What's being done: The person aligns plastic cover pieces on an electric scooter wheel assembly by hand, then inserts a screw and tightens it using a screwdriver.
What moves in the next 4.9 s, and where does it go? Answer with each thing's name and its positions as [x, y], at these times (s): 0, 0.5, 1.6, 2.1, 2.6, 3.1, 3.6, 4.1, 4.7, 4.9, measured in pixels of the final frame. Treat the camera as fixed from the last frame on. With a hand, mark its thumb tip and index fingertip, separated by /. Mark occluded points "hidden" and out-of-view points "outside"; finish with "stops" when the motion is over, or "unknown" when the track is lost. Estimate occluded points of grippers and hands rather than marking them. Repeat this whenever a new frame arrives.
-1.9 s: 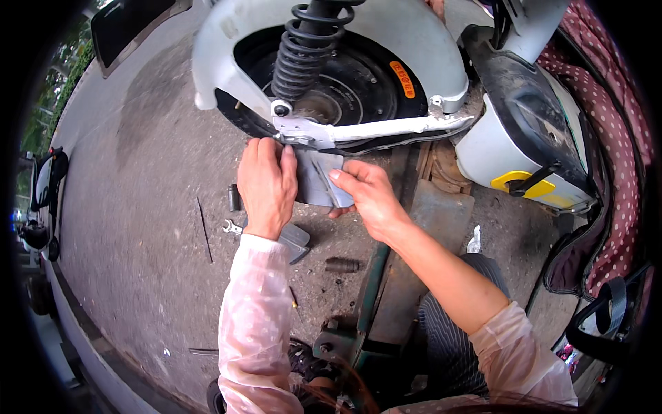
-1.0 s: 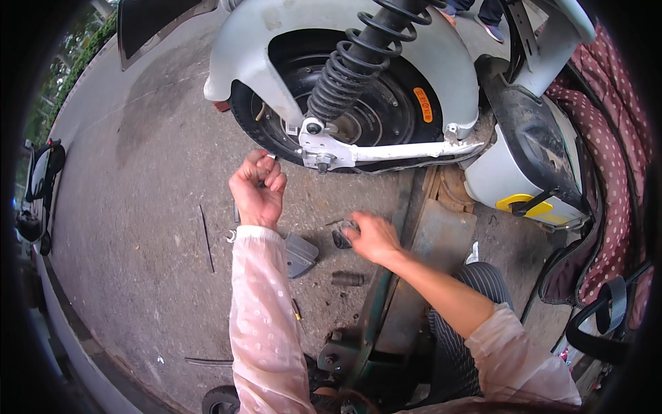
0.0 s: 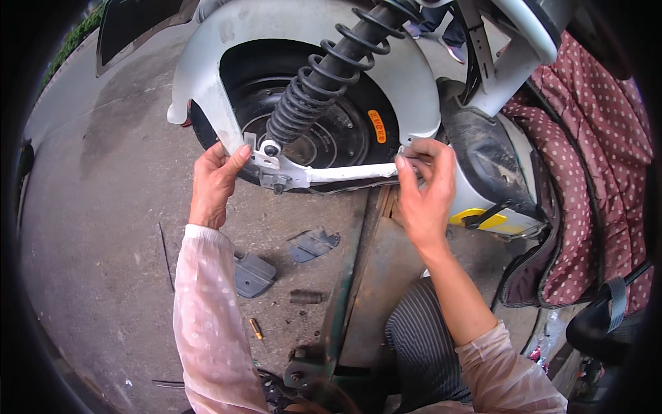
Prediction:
light gray scooter fender: [219, 33] [221, 54] [200, 93] [206, 77] [233, 126] [235, 131] [238, 133] [230, 122] [218, 106] [217, 102]
left hand: [252, 150]/[252, 148] [268, 151]/[264, 144] [272, 161]/[258, 156] [268, 156]/[262, 154] [258, 151]/[264, 155] [252, 146]/[258, 152] [254, 144]/[260, 148] [253, 135]/[257, 148] [257, 147]/[255, 160] [260, 149]/[258, 157]
right hand: [399, 158]/[412, 145] [427, 122]/[439, 89] [388, 156]/[395, 139] [296, 170]/[308, 156] [292, 155]/[295, 146] [295, 160]/[301, 152] [293, 154]/[300, 150] [286, 153]/[294, 149] [289, 158]/[292, 154] [291, 159]/[294, 153]

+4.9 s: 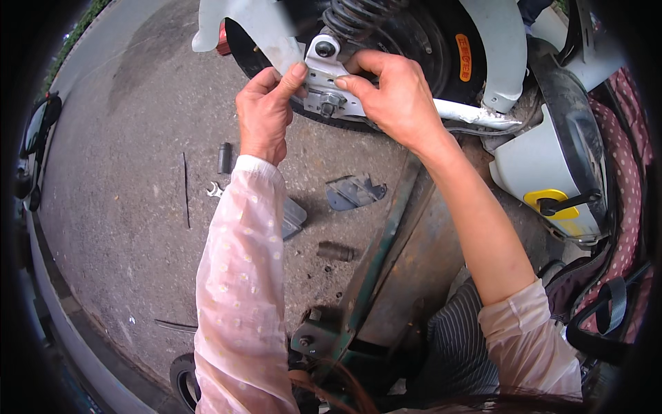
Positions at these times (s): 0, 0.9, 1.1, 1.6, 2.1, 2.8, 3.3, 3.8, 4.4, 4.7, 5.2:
dusty dark plastic cover plate: [354, 193] [354, 193] [354, 193] [354, 193] [353, 192] [322, 161] [325, 143] [326, 142] [327, 124] stops
light gray scooter fender: [254, 8] outside outside outside outside outside outside outside outside outside outside
left hand: [304, 65]/[301, 77] [240, 128]/[243, 145] [243, 151]/[254, 136] [334, 191]/[332, 188] [326, 183]/[327, 174] [279, 139]/[284, 129] [304, 94]/[301, 84] [309, 91]/[303, 85] [288, 83]/[295, 76] [284, 83]/[289, 75] [280, 80]/[288, 76]
right hand: [343, 81]/[347, 76] [346, 81]/[354, 75] [343, 83]/[354, 81] [336, 79]/[348, 76] [340, 86]/[352, 82] [341, 82]/[352, 79] [342, 85]/[353, 85] [341, 81]/[356, 79] [340, 84]/[355, 79] [343, 83]/[358, 68] [342, 86]/[361, 76]

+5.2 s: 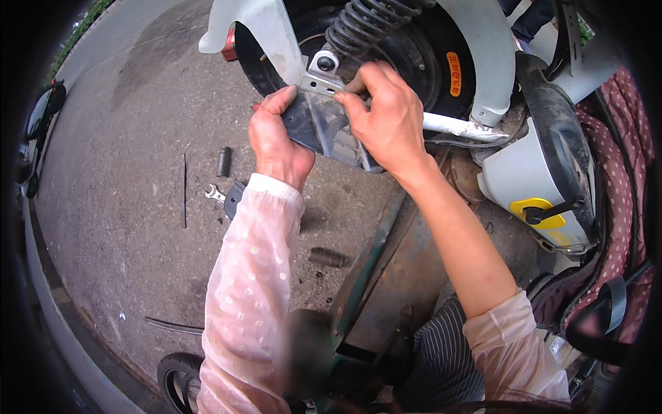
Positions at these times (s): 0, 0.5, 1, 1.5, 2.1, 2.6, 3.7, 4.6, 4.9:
small dark screw: hidden hidden hidden [258, 162] [258, 109] hidden [277, 104] hidden hidden
left hand: [284, 89]/[292, 85] [291, 91]/[296, 81] [293, 95]/[299, 102] [254, 153]/[261, 145] [243, 105]/[253, 105] [278, 116]/[293, 108] [280, 105]/[276, 96] [307, 104]/[308, 111] [312, 100]/[313, 112]

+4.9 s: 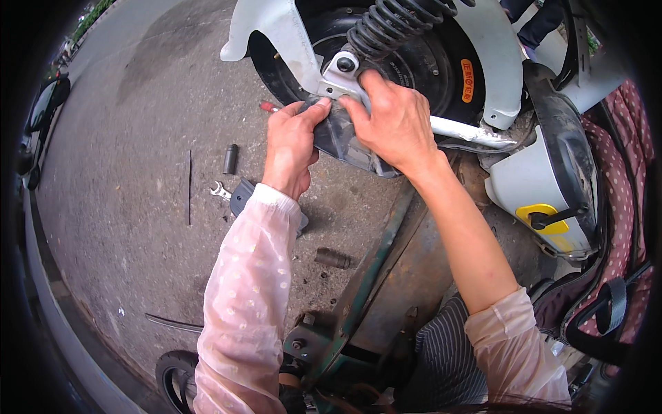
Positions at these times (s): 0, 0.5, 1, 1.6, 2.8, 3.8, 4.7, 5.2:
dusty dark plastic cover plate: [341, 140] [342, 141] [343, 148] [334, 163] [344, 135] [343, 133] [359, 124] [355, 128]
light gray scooter fender: [271, 10] [270, 15] [272, 18] [277, 21] [276, 20] [277, 33] [501, 79] [501, 79]
left hand: [326, 100]/[327, 112] [326, 108]/[325, 118] [323, 112]/[320, 121] [315, 123]/[314, 131] [317, 97]/[316, 95] [323, 97]/[310, 89] [322, 91]/[324, 92] [321, 95]/[314, 87]
right hand: [348, 101]/[368, 96] [351, 98]/[370, 87] [352, 103]/[368, 97] [353, 92]/[371, 90] [360, 105]/[369, 95] [359, 102]/[374, 88] [365, 92]/[376, 85] [364, 95]/[375, 87]

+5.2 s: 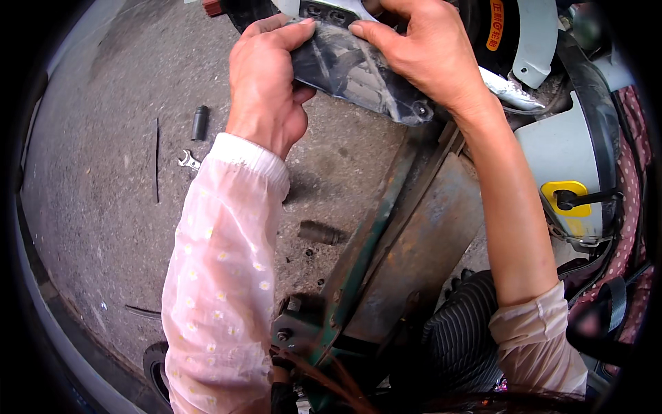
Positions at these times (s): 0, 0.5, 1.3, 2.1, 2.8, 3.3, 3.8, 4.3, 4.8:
dusty dark plastic cover plate: [352, 68] [356, 66] [354, 69] [371, 63] [354, 70] [364, 66] [365, 65] [369, 66] [388, 64]
left hand: [307, 26]/[298, 22] [311, 8]/[308, 8] [312, 27]/[312, 23] [323, 27]/[328, 9] [322, 27]/[329, 8] [316, 25]/[326, 4] [315, 25]/[325, 4] [322, 26]/[335, 2] [338, 32]/[320, 1]
right hand: [366, 24]/[381, 17] [365, 19]/[379, 13] [371, 26]/[382, 13] [368, 16]/[379, 10] [370, 21]/[378, 10] [369, 11]/[377, 5] [369, 14]/[377, 8] [369, 17]/[384, 9] [380, 28]/[394, 15]

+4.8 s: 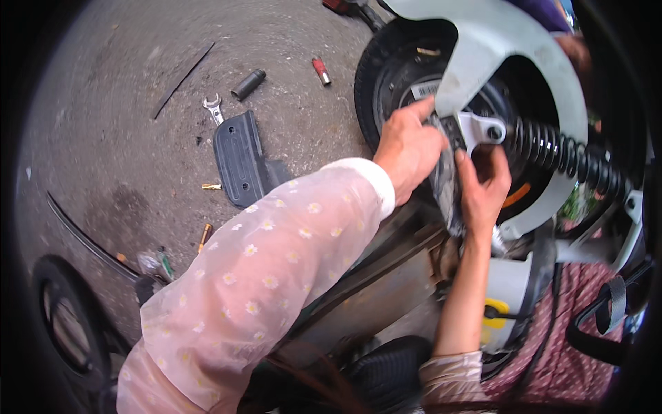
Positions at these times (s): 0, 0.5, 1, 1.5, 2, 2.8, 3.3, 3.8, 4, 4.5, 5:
left hand: [441, 137]/[441, 102] [443, 143]/[444, 107] [450, 126]/[445, 109] [445, 107]/[438, 105] [435, 108]/[423, 99] [447, 111]/[436, 102] [437, 115]/[436, 108] [437, 109]/[429, 103] [438, 109]/[430, 107] [436, 109]/[426, 106] [432, 109]/[426, 105]

